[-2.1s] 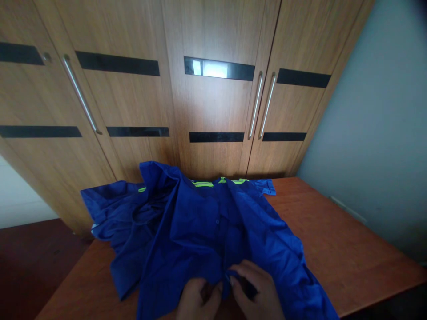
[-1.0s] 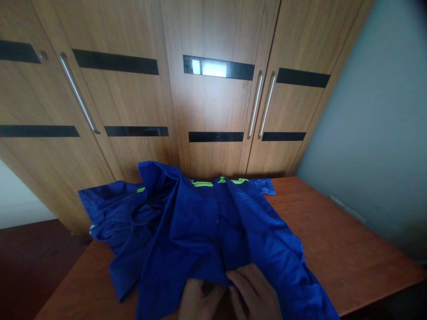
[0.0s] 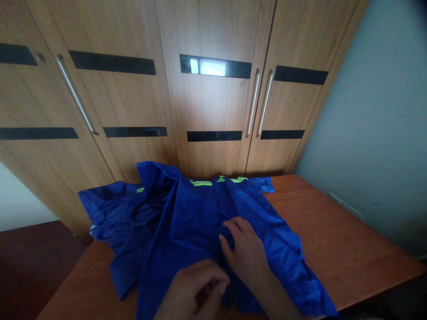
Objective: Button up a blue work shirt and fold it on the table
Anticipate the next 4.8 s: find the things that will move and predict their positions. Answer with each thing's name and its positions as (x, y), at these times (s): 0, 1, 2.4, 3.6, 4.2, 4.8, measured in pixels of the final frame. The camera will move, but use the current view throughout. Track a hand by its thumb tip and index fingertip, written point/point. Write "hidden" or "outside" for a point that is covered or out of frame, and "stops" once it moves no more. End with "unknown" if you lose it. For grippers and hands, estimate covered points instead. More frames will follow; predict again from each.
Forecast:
left hand: (220, 265)/(231, 272) (216, 235)/(225, 230) (218, 227)/(220, 227) (222, 238)/(227, 238) (226, 233)/(227, 237) (223, 234)/(226, 235)
right hand: (227, 237)/(224, 228) (236, 231)/(238, 227) (240, 239)/(235, 239) (234, 244)/(227, 236) (226, 252)/(223, 230) (235, 232)/(229, 235)

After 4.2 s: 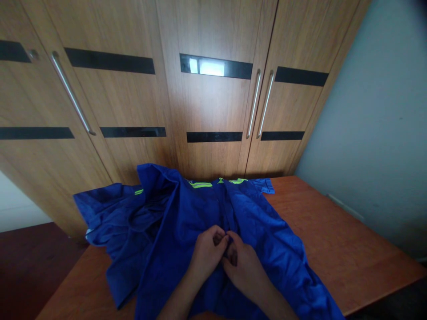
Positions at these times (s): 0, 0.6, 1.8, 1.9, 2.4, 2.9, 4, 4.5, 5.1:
left hand: (227, 237)/(228, 241) (224, 238)/(227, 239) (221, 254)/(228, 257) (221, 254)/(228, 258) (233, 246)/(230, 259) (232, 268)/(232, 273) (223, 225)/(222, 223) (224, 211)/(227, 210) (224, 214)/(226, 212)
right hand: (227, 257)/(223, 234) (236, 236)/(230, 240) (245, 230)/(242, 222) (244, 231)/(243, 224) (242, 217)/(237, 212) (241, 207)/(241, 217) (231, 225)/(235, 221) (235, 222)/(235, 219) (236, 217)/(231, 210)

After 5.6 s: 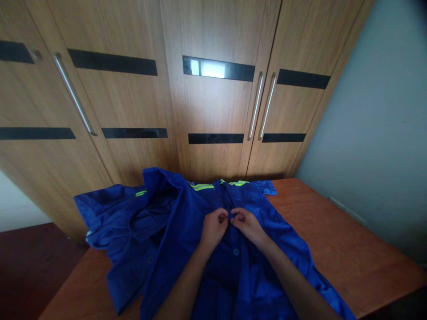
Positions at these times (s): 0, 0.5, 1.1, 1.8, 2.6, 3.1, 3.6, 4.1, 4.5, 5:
left hand: (225, 220)/(230, 217) (224, 218)/(228, 215) (226, 217)/(225, 217) (225, 217)/(224, 217) (226, 216)/(225, 211) (224, 215)/(225, 207) (223, 231)/(224, 221) (216, 214)/(218, 215) (220, 204)/(221, 204) (219, 202)/(220, 201)
right hand: (232, 220)/(230, 214) (229, 228)/(226, 214) (226, 230)/(224, 213) (230, 213)/(228, 215) (234, 224)/(230, 216) (248, 222)/(239, 215) (230, 210)/(224, 207) (225, 212)/(226, 204) (233, 200)/(231, 200) (230, 200)/(228, 199)

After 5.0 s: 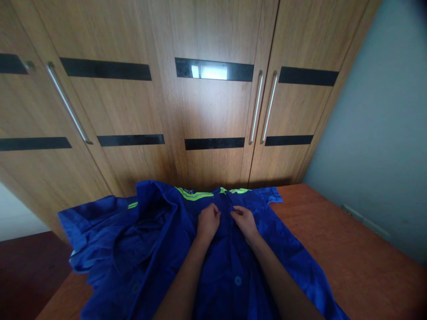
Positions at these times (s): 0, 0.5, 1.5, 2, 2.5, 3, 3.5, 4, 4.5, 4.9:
left hand: (219, 213)/(219, 213) (219, 211)/(221, 211) (220, 214)/(225, 212) (221, 211)/(224, 212) (219, 212)/(221, 212) (222, 215)/(223, 213) (219, 212)/(222, 210) (214, 220)/(218, 220) (214, 221)/(218, 222) (213, 217)/(217, 218)
right hand: (231, 211)/(229, 210) (230, 213)/(226, 209) (228, 220)/(225, 213) (224, 226)/(222, 210) (224, 216)/(221, 211) (227, 211)/(226, 214) (228, 212)/(228, 216) (236, 245)/(236, 249) (226, 219)/(224, 211) (237, 218)/(230, 213)

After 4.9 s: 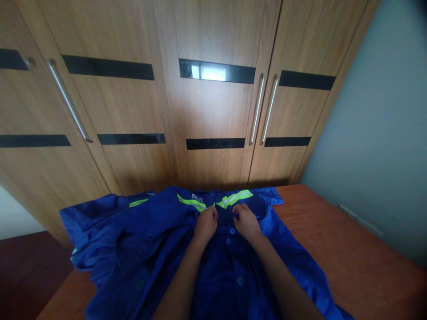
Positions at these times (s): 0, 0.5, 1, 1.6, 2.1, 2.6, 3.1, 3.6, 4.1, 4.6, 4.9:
left hand: (214, 216)/(218, 217) (216, 216)/(220, 217) (219, 216)/(222, 214) (219, 211)/(221, 209) (220, 208)/(225, 205) (221, 210)/(225, 207) (224, 208)/(226, 210) (223, 213)/(223, 210) (223, 214)/(225, 212) (222, 224)/(226, 224) (221, 224)/(225, 224)
right hand: (237, 217)/(230, 212) (226, 226)/(226, 223) (232, 219)/(228, 220) (232, 212)/(227, 206) (231, 216)/(226, 206) (230, 217)/(225, 207) (226, 223)/(221, 209) (230, 211)/(226, 210) (231, 209)/(229, 215) (228, 208)/(224, 202) (224, 194)/(222, 195)

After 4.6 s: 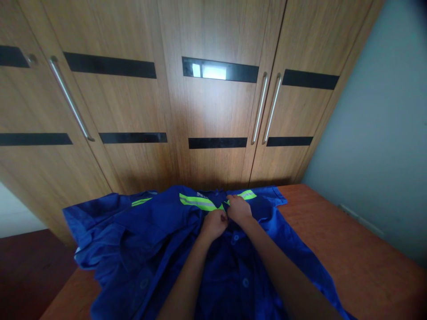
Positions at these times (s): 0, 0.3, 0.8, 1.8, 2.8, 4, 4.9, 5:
left hand: (224, 223)/(229, 223) (224, 223)/(228, 223) (233, 227)/(235, 229) (230, 199)/(227, 197) (227, 205)/(232, 204) (229, 206)/(231, 206) (230, 209)/(233, 209) (230, 210)/(233, 210)
right hand: (230, 207)/(226, 201) (226, 193)/(224, 195) (249, 190)/(244, 194) (247, 203)/(243, 202) (237, 208)/(234, 203) (234, 209)/(232, 208) (237, 207)/(235, 212) (237, 208)/(236, 213)

